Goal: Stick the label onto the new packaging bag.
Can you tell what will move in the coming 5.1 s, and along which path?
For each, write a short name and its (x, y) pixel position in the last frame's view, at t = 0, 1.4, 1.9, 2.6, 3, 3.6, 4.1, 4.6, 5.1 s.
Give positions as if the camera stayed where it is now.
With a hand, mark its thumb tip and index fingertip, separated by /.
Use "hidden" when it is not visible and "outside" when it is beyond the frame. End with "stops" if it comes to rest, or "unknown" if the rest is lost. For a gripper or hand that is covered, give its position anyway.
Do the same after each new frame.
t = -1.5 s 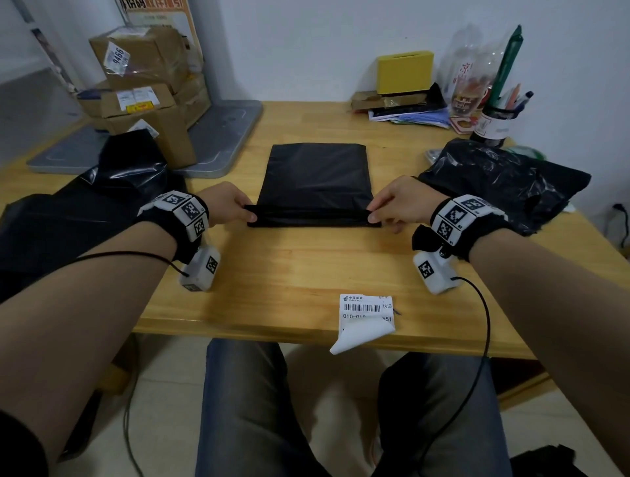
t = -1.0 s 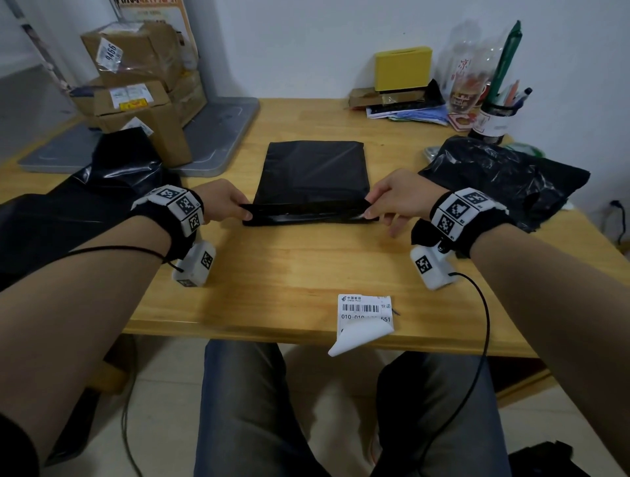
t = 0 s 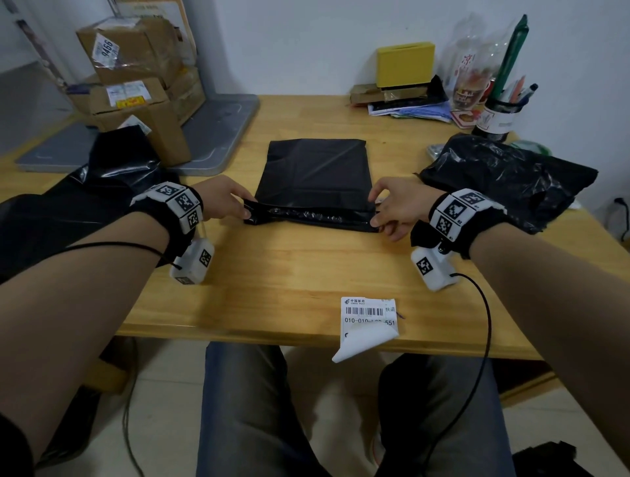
left hand: (248, 214)/(257, 207) (257, 194)/(246, 200) (302, 205)/(308, 206) (276, 200)/(277, 211) (312, 194)/(312, 208) (310, 225)/(302, 223) (275, 221)/(262, 221) (315, 208)/(314, 220) (287, 203)/(285, 218)
right hand: (372, 225)/(370, 206) (365, 198)/(374, 205) (335, 195)/(329, 204) (345, 202)/(351, 216) (328, 192)/(330, 206) (318, 223)/(334, 229) (357, 223)/(373, 229) (319, 205)/(319, 218) (348, 214)/(352, 226)

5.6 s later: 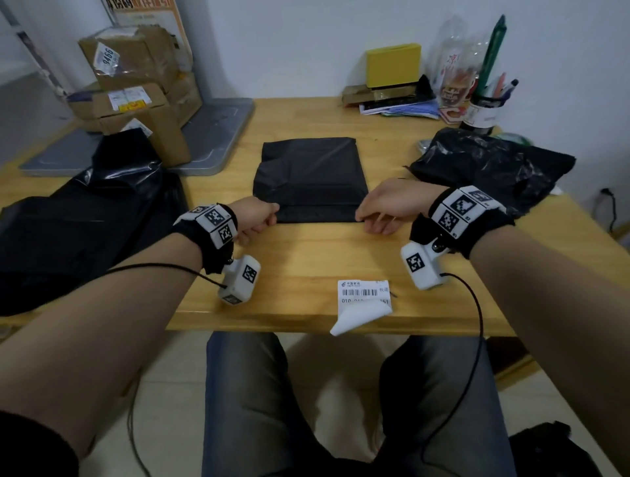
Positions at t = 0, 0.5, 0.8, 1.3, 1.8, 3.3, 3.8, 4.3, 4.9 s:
white shipping label: (362, 304) (351, 311) (359, 286) (354, 183) (323, 150) (313, 154) (314, 154) (315, 152) (314, 149)
left hand: (278, 206)/(271, 222) (300, 225)/(296, 249) (312, 234)/(307, 258) (319, 169)/(326, 214) (317, 140)/(310, 148) (305, 151)/(301, 154) (306, 151)/(300, 154) (305, 163)/(292, 163) (302, 172)/(286, 173)
right hand: (357, 215)/(360, 222) (364, 330)/(355, 320) (357, 287)/(362, 282) (350, 195)/(356, 183) (329, 175)/(331, 166) (324, 176)/(322, 170) (326, 174)/(327, 176) (326, 170)/(330, 180) (304, 152)/(301, 161)

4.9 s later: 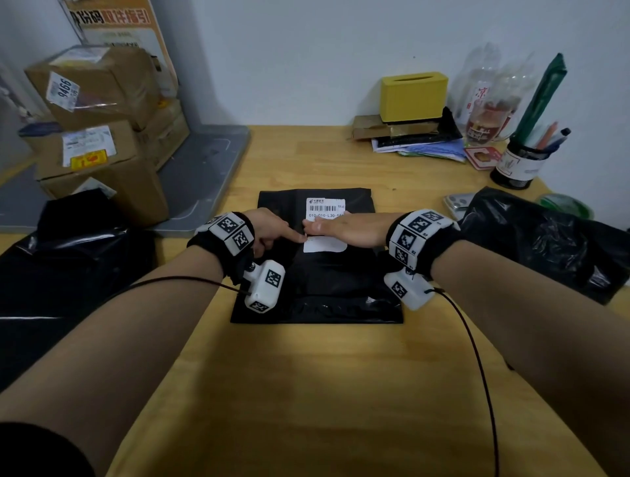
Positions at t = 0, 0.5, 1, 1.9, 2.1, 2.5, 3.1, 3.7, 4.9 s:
left hand: (308, 241)/(287, 236) (307, 241)/(286, 238) (305, 242)/(291, 236) (298, 237)/(291, 238) (297, 237)/(292, 234) (298, 235)/(292, 232) (302, 229)/(295, 227) (305, 223)/(311, 231) (297, 218)/(292, 232)
right hand: (311, 222)/(306, 223) (320, 195)/(310, 209) (346, 163)/(337, 188) (378, 176)/(349, 195) (365, 169)/(338, 187) (305, 200)/(303, 216) (330, 198)/(324, 232) (333, 225)/(333, 247) (329, 204)/(316, 216)

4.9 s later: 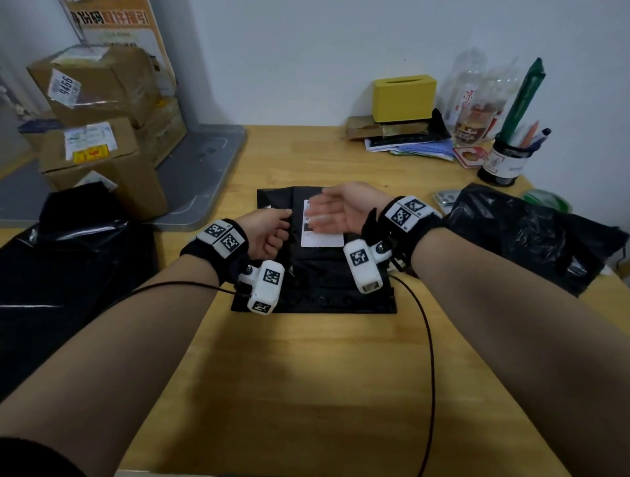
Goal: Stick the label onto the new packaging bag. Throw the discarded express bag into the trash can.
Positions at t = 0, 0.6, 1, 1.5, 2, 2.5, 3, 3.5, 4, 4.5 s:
crumpled black plastic bag: (530, 234) (530, 234) (530, 234) (530, 234) (490, 235) (478, 250) (462, 218) (426, 192) (427, 224) (433, 207)
left hand: (293, 212)/(288, 225) (290, 215)/(286, 227) (281, 200)/(295, 219) (444, 188)/(471, 192) (484, 233)/(495, 228) (488, 247)/(492, 241) (487, 214)/(491, 206) (430, 205)/(442, 187) (426, 195)/(462, 199) (427, 201)/(444, 197)
right hand: (324, 198)/(311, 209) (324, 227)/(308, 238) (341, 234)/(333, 243) (439, 234)/(440, 244) (494, 251)/(515, 239) (500, 252)/(510, 252) (487, 211)/(504, 197) (483, 186)/(477, 186) (461, 233)/(462, 189) (465, 208)/(471, 215)

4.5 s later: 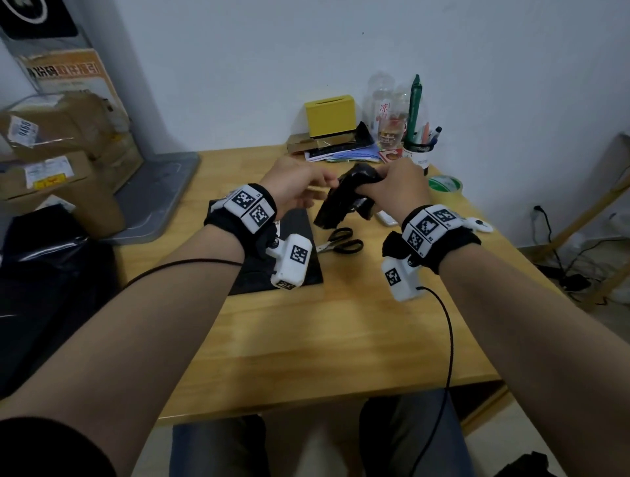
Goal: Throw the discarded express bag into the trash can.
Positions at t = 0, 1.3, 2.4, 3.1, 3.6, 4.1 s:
crumpled black plastic bag: (348, 195) (299, 216) outside outside outside outside
left hand: (325, 184)/(337, 179) (286, 229)/(293, 210) outside (588, 461)/(579, 462) (543, 462)/(542, 466) (533, 451)/(537, 462)
right hand: (359, 187)/(365, 192) (308, 229)/(306, 228) outside outside outside outside

